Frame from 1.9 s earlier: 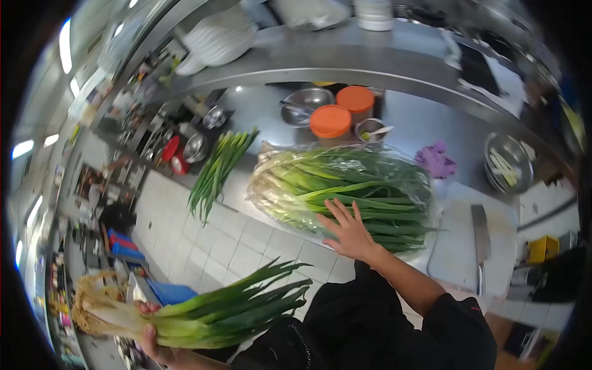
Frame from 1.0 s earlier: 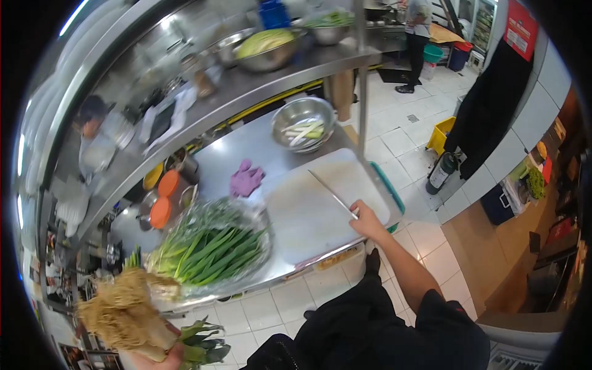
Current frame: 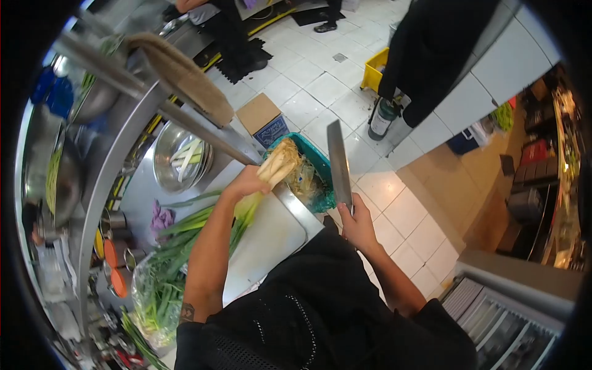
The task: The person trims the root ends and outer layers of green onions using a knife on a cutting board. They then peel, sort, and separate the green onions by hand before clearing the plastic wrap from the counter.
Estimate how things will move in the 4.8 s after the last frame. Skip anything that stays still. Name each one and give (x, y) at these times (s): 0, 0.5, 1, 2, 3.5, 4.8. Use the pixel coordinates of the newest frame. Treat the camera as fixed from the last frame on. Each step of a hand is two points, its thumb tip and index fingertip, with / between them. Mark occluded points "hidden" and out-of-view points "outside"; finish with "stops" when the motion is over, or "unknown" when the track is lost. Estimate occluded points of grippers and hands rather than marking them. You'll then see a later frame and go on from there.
bunch of green onions: (217, 218) (217, 218) (213, 217) (219, 201) (216, 200) (205, 229)
steel cleaver: (340, 173) (303, 161) (302, 173) (322, 155) (323, 166) (322, 186)
left hand: (268, 190)/(270, 183) (272, 189)/(269, 176) (271, 189)/(269, 180) (270, 188)/(270, 174) (271, 174)/(261, 165) (250, 205)/(247, 185)
right hand: (342, 203)/(343, 200) (319, 196)/(324, 192) (332, 205)/(335, 198) (326, 193)/(332, 190) (325, 194)/(326, 194) (331, 204)/(333, 203)

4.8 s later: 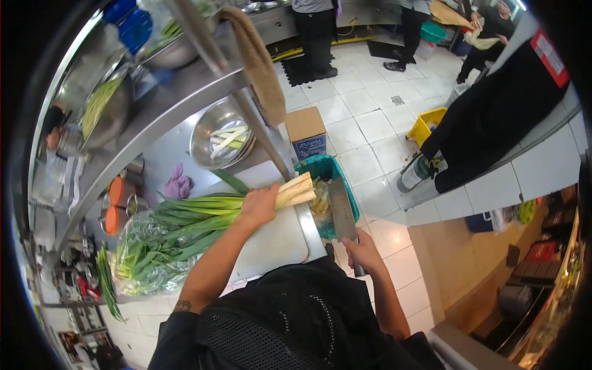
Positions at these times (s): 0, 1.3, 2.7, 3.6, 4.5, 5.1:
bunch of green onions: (220, 213) (191, 233) (189, 227) (192, 230) (205, 244) (209, 238)
steel cleaver: (344, 220) (297, 234) (264, 235) (241, 227) (233, 232) (249, 226)
left hand: (270, 208)/(275, 190) (234, 244)/(236, 200) (212, 225)/(222, 204) (226, 237)/(220, 209) (227, 233)/(223, 216) (229, 214)/(233, 208)
right hand: (344, 238)/(345, 238) (297, 268)/(302, 265) (266, 271)/(271, 264) (245, 260)/(252, 258) (235, 266)/(243, 263) (247, 266)/(253, 260)

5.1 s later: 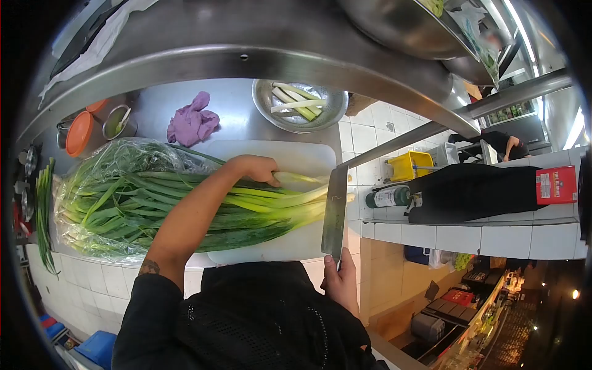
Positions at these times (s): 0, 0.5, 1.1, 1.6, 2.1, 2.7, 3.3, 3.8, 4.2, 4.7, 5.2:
bunch of green onions: (236, 205) (233, 208) (229, 219) (227, 212) (230, 213) (236, 216) (227, 215) (225, 220) (222, 218) (226, 223) (226, 223)
steel cleaver: (334, 216) (327, 212) (307, 223) (327, 231) (354, 239) (331, 235) (309, 227) (301, 223) (293, 209) (300, 211) (309, 217)
bundle of white onion stalk pieces: hidden hidden hidden hidden hidden hidden hidden hidden hidden (337, 201) (326, 183)
left hand: (280, 187)/(279, 179) (277, 198)/(272, 189) (253, 232)/(278, 184) (262, 236)/(273, 211) (281, 228)/(280, 214) (291, 190)/(287, 173) (274, 239)/(275, 190) (271, 233)/(273, 200) (272, 233)/(273, 204) (302, 220)/(299, 177) (317, 196)/(338, 167)
right hand: (326, 259)/(326, 252) (323, 256)/(324, 253) (309, 265)/(312, 258) (323, 268)/(325, 261) (343, 273)/(342, 268) (327, 273)/(328, 265) (316, 265)/(320, 255) (319, 264)/(325, 255) (310, 246)/(315, 240) (314, 238)/(313, 230) (316, 241)/(316, 234)

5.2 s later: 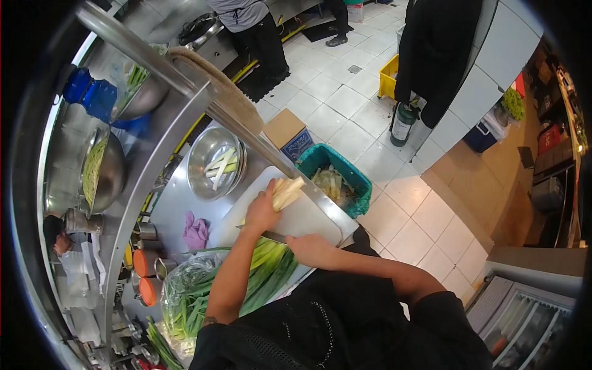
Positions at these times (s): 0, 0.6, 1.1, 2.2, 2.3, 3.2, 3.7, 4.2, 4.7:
bunch of green onions: (250, 276) (250, 276) (250, 276) (236, 288) (234, 288) (228, 266) (283, 157) (308, 107) (290, 116)
steel cleaver: (275, 237) (271, 236) (278, 236) (288, 210) stops
bundle of white onion stalk pieces: (280, 197) (208, 153) (215, 169) stops
left hand: (278, 214)/(272, 181) (206, 171)/(196, 145) (208, 191)/(195, 177) (255, 261)/(251, 257) (255, 262)/(254, 259) (219, 241)/(233, 213) (276, 118)/(280, 88) (296, 72)/(289, 64) (292, 91)/(287, 80)
right hand: (297, 248)/(295, 243) (298, 250)/(296, 244) (292, 247)/(294, 240) (253, 268)/(258, 272) (248, 263)/(249, 266) (227, 236)/(236, 214) (275, 92)/(280, 90) (299, 61)/(286, 59) (326, 28)/(316, 26)

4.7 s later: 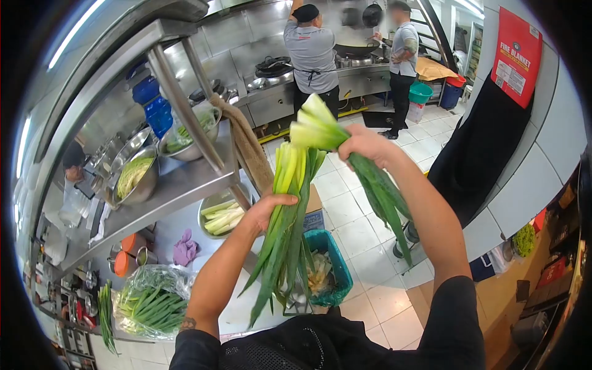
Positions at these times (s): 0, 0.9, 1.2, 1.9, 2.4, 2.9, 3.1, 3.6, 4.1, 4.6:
bunch of green onions: (287, 217) (301, 190) (290, 188) (299, 199) (299, 208) (283, 220) (287, 218) (296, 219) (297, 218) (292, 220)
left hand: (295, 200)/(299, 185) (296, 175)/(286, 163) (288, 170)/(279, 157) (280, 178)/(287, 173) (281, 183)/(292, 181) (285, 200)/(284, 182) (269, 189)/(286, 186) (262, 183)/(287, 175) (269, 192)/(291, 185) (277, 198)/(290, 184)
right hand: (342, 159)/(336, 152) (308, 190)/(310, 183) (326, 200)/(328, 195) (319, 185)/(321, 173) (306, 191)/(308, 171) (291, 191)/(296, 172) (291, 187)/(294, 174) (284, 197)/(284, 175) (290, 191)/(283, 172) (337, 172)/(338, 162)

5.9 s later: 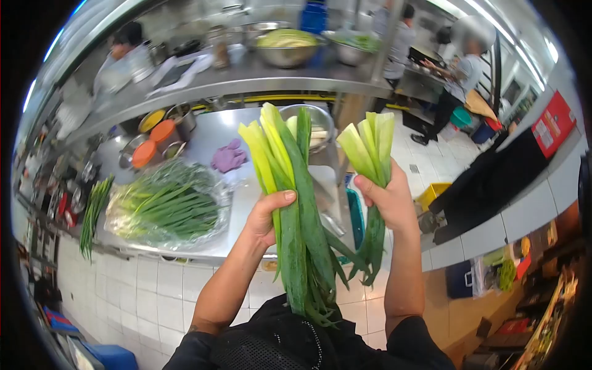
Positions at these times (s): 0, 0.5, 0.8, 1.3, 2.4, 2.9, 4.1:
bunch of green onions: (298, 213) (114, 275) (102, 273) (69, 262) (82, 209) stops
loose green onion leaf with pale end: hidden hidden hidden hidden (81, 195) (86, 206) (96, 213)
left hand: (291, 194)/(301, 167) (118, 271)/(106, 250) (106, 275)/(97, 260) (67, 258)/(63, 251) (86, 196)/(83, 185) (87, 222)/(89, 222) (95, 223)/(98, 221)
right hand: (354, 179)/(361, 162) (104, 262)/(105, 243) (94, 262)/(97, 254) (59, 248)/(64, 254) (80, 196)/(81, 192) (82, 219)/(84, 213) (91, 233)/(96, 228)

